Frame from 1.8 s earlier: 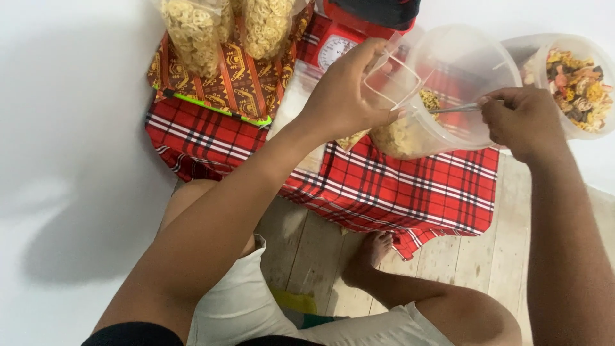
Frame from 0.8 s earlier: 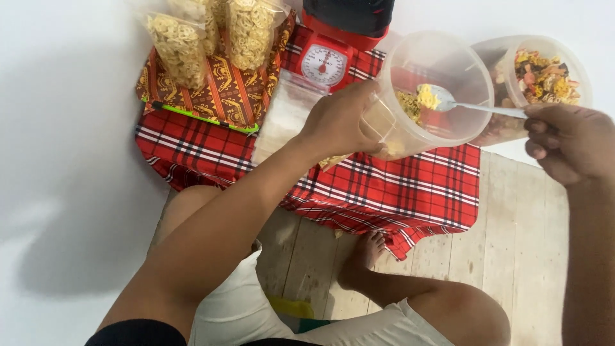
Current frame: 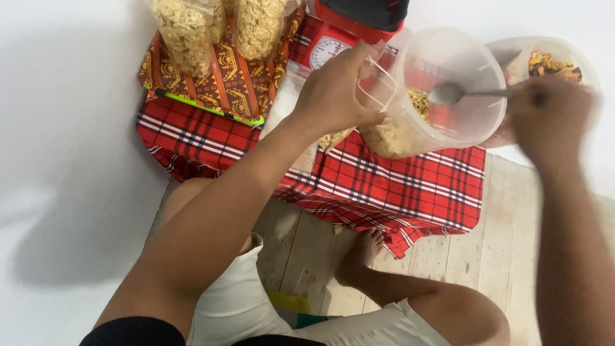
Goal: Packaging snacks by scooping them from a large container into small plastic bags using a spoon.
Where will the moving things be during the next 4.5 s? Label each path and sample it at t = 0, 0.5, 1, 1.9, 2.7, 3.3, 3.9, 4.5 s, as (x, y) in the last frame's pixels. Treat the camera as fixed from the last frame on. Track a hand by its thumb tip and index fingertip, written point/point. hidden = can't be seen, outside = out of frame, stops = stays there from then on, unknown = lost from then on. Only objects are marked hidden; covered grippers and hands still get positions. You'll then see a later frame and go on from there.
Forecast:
metal spoon: (479, 93) (434, 104) (448, 100) (447, 118) (469, 92) (450, 103) (448, 120) (456, 121)
small clear zip bag with snacks: (365, 98) (364, 91) (365, 94) (367, 104) (380, 118) (367, 105) stops
left hand: (379, 123)/(380, 49) (383, 115)/(374, 49) (384, 115)/(375, 53) (377, 127)/(384, 58) (379, 139)/(383, 90) (376, 126)/(378, 64) stops
right hand: (528, 91)/(523, 94) (463, 99)/(456, 106) (477, 94)/(473, 95) (487, 105)/(482, 105) (535, 71)/(535, 75) (477, 94)/(470, 97) (485, 109)/(484, 108) (502, 114)/(498, 123)

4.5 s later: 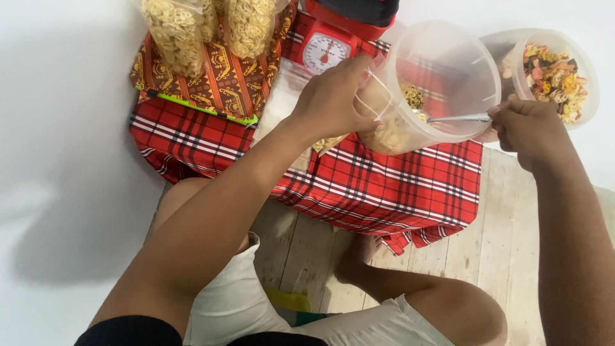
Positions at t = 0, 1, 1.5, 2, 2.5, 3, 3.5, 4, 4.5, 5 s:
metal spoon: (452, 119) (488, 93) (439, 91) (443, 103) (428, 101) (444, 102) (436, 116) (439, 116) (453, 119) (431, 127)
small clear zip bag with snacks: (363, 108) (370, 122) (373, 125) (362, 104) (359, 102) (359, 102) (360, 104) (361, 107) (365, 125) (372, 144)
left hand: (371, 128)/(374, 64) (370, 142)/(376, 89) (382, 148)/(378, 94) (373, 127)/(373, 53) (373, 124)/(366, 59) (371, 126)/(370, 53) (369, 129)/(372, 59) (366, 130)/(370, 71) (366, 147)/(369, 89) (382, 169)/(364, 117)
right hand: (496, 111)/(493, 121) (552, 87)/(544, 96) (485, 86)/(479, 91) (474, 97)/(469, 102) (452, 93)/(449, 98) (484, 94)/(477, 94) (467, 107)/(466, 102) (476, 109)/(473, 109) (501, 113)/(494, 127) (479, 118)/(473, 121)

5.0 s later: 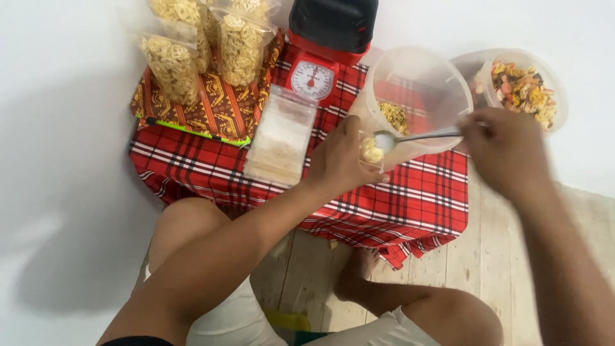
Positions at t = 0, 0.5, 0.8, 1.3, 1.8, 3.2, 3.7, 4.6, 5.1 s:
metal spoon: (423, 136) (389, 168) (385, 180) (386, 179) (381, 185) (386, 185) (401, 182) (390, 183) (388, 185)
small clear zip bag with snacks: (369, 154) (366, 175) (363, 174) (361, 172) (363, 174) (368, 174) stops
left hand: (380, 178)/(359, 129) (352, 169)/(359, 152) (351, 197)/(355, 169) (353, 198)/(353, 172) (348, 195)/(355, 170) (354, 198)/(362, 174) (353, 197)/(363, 167) stops
right hand: (468, 125)/(463, 127) (404, 164)/(410, 169) (398, 173)/(402, 183) (409, 175)/(409, 191) (400, 187)/(396, 184) (404, 188)/(402, 184) (419, 181)/(420, 182) (411, 184)/(408, 195) (409, 185)/(408, 196)

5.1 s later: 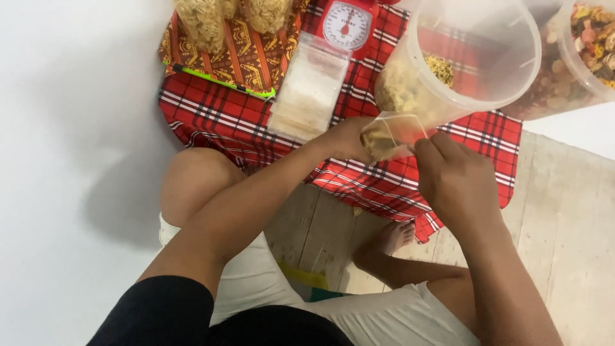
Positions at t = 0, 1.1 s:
metal spoon: (402, 145) (420, 136)
right hand: (426, 145)/(423, 159) (441, 142)/(438, 135)

